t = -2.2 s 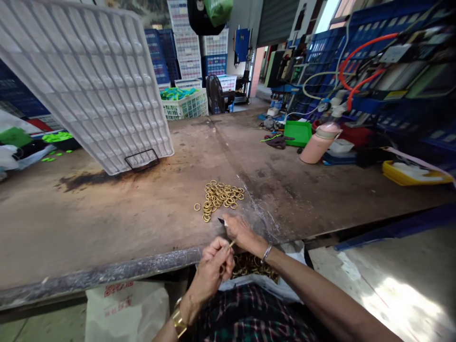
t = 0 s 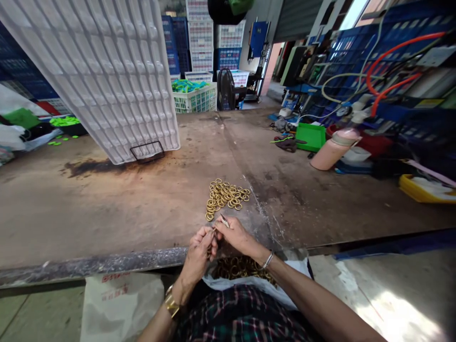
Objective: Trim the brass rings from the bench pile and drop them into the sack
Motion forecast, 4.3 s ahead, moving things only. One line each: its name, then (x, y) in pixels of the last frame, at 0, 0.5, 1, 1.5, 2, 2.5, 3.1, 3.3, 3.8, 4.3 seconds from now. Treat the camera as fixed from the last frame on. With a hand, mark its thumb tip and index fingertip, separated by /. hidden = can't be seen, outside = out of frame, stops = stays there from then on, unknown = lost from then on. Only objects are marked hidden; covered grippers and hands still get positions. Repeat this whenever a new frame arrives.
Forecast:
small trimming knife: (224, 221) (219, 232) (226, 219) (206, 207) (236, 207) (258, 217) (250, 246) (248, 247) (247, 248) (235, 250)
small bunch of brass rings: (209, 253) (220, 257) (231, 261) (237, 272) hidden hidden hidden hidden hidden hidden
brass ring: (214, 230) (214, 231) (235, 256) hidden hidden hidden hidden hidden hidden hidden
brass ring: hidden hidden hidden hidden hidden (242, 217) (236, 254) (237, 254) (238, 250) (234, 251)
left hand: (214, 231)/(217, 238) (213, 229)/(214, 238) (231, 252)/(229, 262) (239, 259)/(242, 261) (239, 260)/(235, 260) (237, 262)/(236, 265) (237, 251)/(234, 253) (239, 254)/(237, 260) (238, 252)/(238, 261) (233, 247)/(232, 257)
right hand: (216, 223)/(217, 232) (223, 234)/(218, 234) (231, 222)/(226, 220) (212, 211)/(210, 205) (234, 208)/(230, 207) (250, 217)/(247, 221) (241, 246)/(241, 256) (239, 247)/(240, 255) (244, 247)/(237, 246) (239, 249)/(235, 247)

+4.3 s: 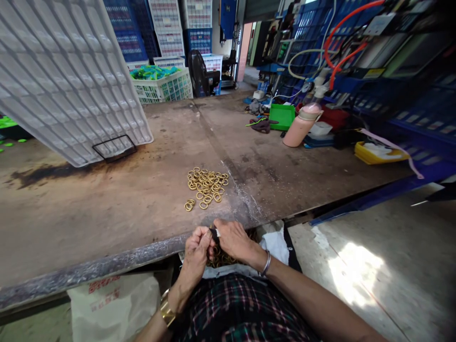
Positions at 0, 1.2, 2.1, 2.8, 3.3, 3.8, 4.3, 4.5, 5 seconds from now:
small trimming knife: (216, 233) (219, 205) (218, 213) (211, 223) (208, 224) (207, 225) (200, 210) (201, 209) (215, 212)
brass ring: (203, 205) (209, 211) (207, 221) (205, 222) (203, 223) (202, 225) (195, 231) hidden hidden
brass ring: hidden (202, 204) (202, 204) (202, 204) (202, 204) (202, 204) (201, 203) (201, 207) (199, 220)
bunch of brass rings: hidden hidden hidden hidden hidden hidden (191, 247) (187, 243) (195, 239)
left hand: (210, 230)/(211, 240) (201, 222)/(201, 217) (207, 221)/(209, 231) (202, 221)/(206, 230) (201, 221)/(204, 231) (200, 224)/(203, 234) (194, 225)/(195, 230) (190, 225)/(191, 225) (198, 218)/(199, 220)
right hand: (219, 232)/(215, 230) (212, 208)/(211, 209) (209, 215)/(214, 227) (213, 225)/(209, 228) (213, 227)/(208, 226) (212, 227)/(208, 227) (207, 212)/(203, 205) (209, 209)/(205, 205) (206, 217)/(208, 222)

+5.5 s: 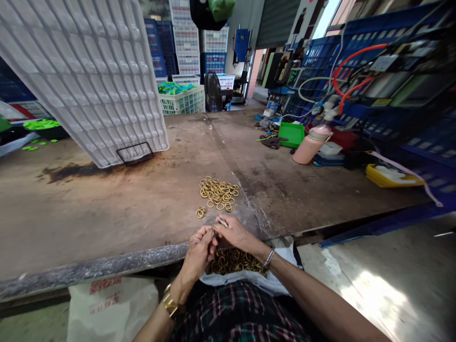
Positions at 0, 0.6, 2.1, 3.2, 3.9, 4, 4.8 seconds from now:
small trimming knife: (223, 222) (217, 231) (227, 212) (223, 218) (225, 220) (220, 226) (207, 209)
bunch of brass rings: hidden hidden hidden (208, 247) (206, 246) (207, 246) (195, 252)
brass ring: (220, 206) (220, 206) (215, 221) (214, 227) (213, 225) (213, 225) (202, 231)
left hand: (215, 229)/(216, 237) (211, 228)/(212, 239) (209, 223)/(211, 220) (214, 225)/(215, 235) (212, 226)/(212, 231) (211, 225)/(211, 233) (200, 235)/(202, 242)
right hand: (215, 225)/(218, 231) (220, 236)/(216, 234) (219, 219)/(218, 218) (215, 221)/(219, 228) (219, 220)/(215, 224) (221, 226)/(217, 229) (208, 213)/(206, 211)

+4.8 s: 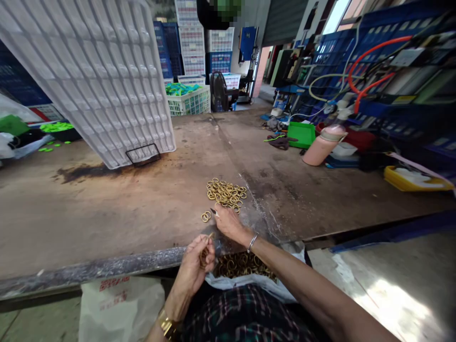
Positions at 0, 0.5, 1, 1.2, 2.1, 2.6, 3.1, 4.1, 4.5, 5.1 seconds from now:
small trimming knife: (214, 212) (207, 215) (226, 222) (224, 224) (233, 221) (230, 228) (225, 234) (219, 212) (224, 221) (225, 220)
bunch of brass rings: (204, 256) (195, 248) (206, 241) (212, 241) (221, 248) (219, 248) (212, 247) (200, 246) (204, 247) (209, 248)
brass ring: (207, 215) (212, 219) (217, 224) (216, 224) (225, 229) (223, 226) (224, 233) hidden hidden hidden
brass ring: (204, 218) (204, 218) (204, 218) (204, 218) (204, 218) (204, 218) (204, 218) (212, 218) (211, 225) (214, 228)
left hand: (209, 239)/(210, 246) (199, 232)/(198, 233) (211, 224)/(210, 229) (216, 223)/(216, 233) (226, 229)/(226, 237) (223, 228)/(222, 236) (223, 235)/(221, 245) (204, 230)/(202, 233) (209, 227)/(211, 234) (215, 229)/(216, 236)
right hand: (216, 216)/(214, 213) (210, 217)/(208, 215) (219, 221)/(216, 225) (220, 223)/(218, 228) (226, 223)/(228, 232) (227, 228)/(226, 234) (227, 235)/(222, 236) (214, 216)/(215, 215) (215, 223)/(216, 226) (218, 221)/(218, 231)

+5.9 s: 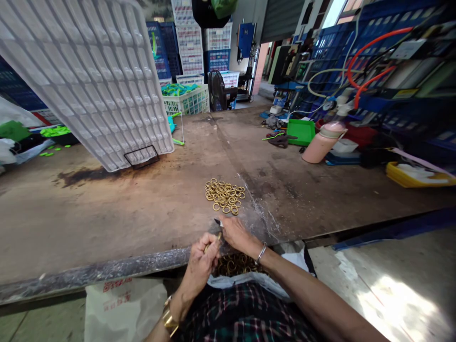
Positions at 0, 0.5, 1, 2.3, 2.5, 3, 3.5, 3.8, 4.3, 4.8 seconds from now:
small trimming knife: (219, 222) (211, 211) (226, 215) (219, 231) (217, 234) (218, 234) (239, 206) (237, 206) (240, 210) (236, 216)
bunch of brass rings: (204, 249) (201, 248) (201, 246) (209, 250) (210, 251) (211, 252) (212, 253) (209, 249) (209, 245) (210, 241)
brass ring: (226, 209) (220, 216) (215, 222) (214, 232) (213, 234) (214, 235) hidden hidden hidden hidden
brass ring: hidden hidden hidden (235, 211) (235, 211) (235, 211) (235, 211) (235, 210) (228, 215) (224, 219)
left hand: (219, 238)/(217, 248) (205, 232)/(206, 233) (208, 231)/(204, 227) (214, 231)/(214, 239) (213, 232)/(213, 239) (213, 233)/(214, 243) (217, 233)/(216, 241) (213, 233)/(214, 233) (220, 221)/(218, 220) (220, 221)/(220, 229)
right hand: (226, 229)/(220, 224) (219, 211)/(215, 207) (218, 220)/(220, 225) (221, 234)/(218, 234) (221, 236)/(218, 234) (223, 236)/(219, 232) (237, 208)/(238, 203) (236, 209)/(236, 204) (230, 214)/(231, 213) (228, 219)/(227, 218)

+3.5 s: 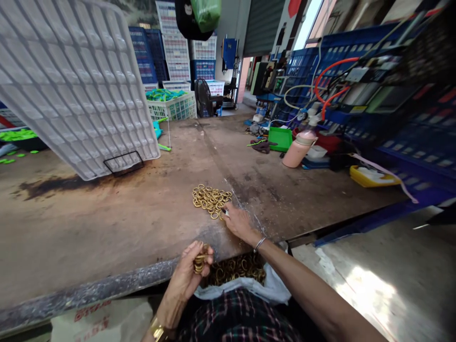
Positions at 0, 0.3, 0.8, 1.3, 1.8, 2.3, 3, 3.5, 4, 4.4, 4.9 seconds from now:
small trimming knife: (226, 212) (224, 212) (227, 216) (223, 222) (218, 229) (218, 228) (219, 223) (216, 225) (212, 233) (210, 234) (216, 218)
bunch of brass rings: (199, 263) (196, 259) (197, 254) (197, 251) (198, 247) (199, 249) (202, 252) (203, 254) stops
brass ring: (222, 217) (222, 216) (215, 222) (211, 227) (207, 231) stops
left hand: (204, 241)/(204, 249) (200, 241)/(201, 242) (207, 229)/(205, 228) (207, 229)/(207, 237) (203, 230)/(202, 233) (204, 232)/(204, 236) (206, 229)/(207, 235) (207, 231)/(207, 239) (206, 232)/(207, 238) stops
right hand: (224, 214)/(225, 209) (223, 215)/(223, 209) (217, 220)/(218, 219) (215, 226)/(214, 225) (212, 230)/(208, 224) (210, 229)/(206, 229) (210, 226)/(214, 233) (209, 226)/(210, 232) (214, 236)/(210, 236) (216, 237)/(210, 234) (217, 222)/(214, 223)

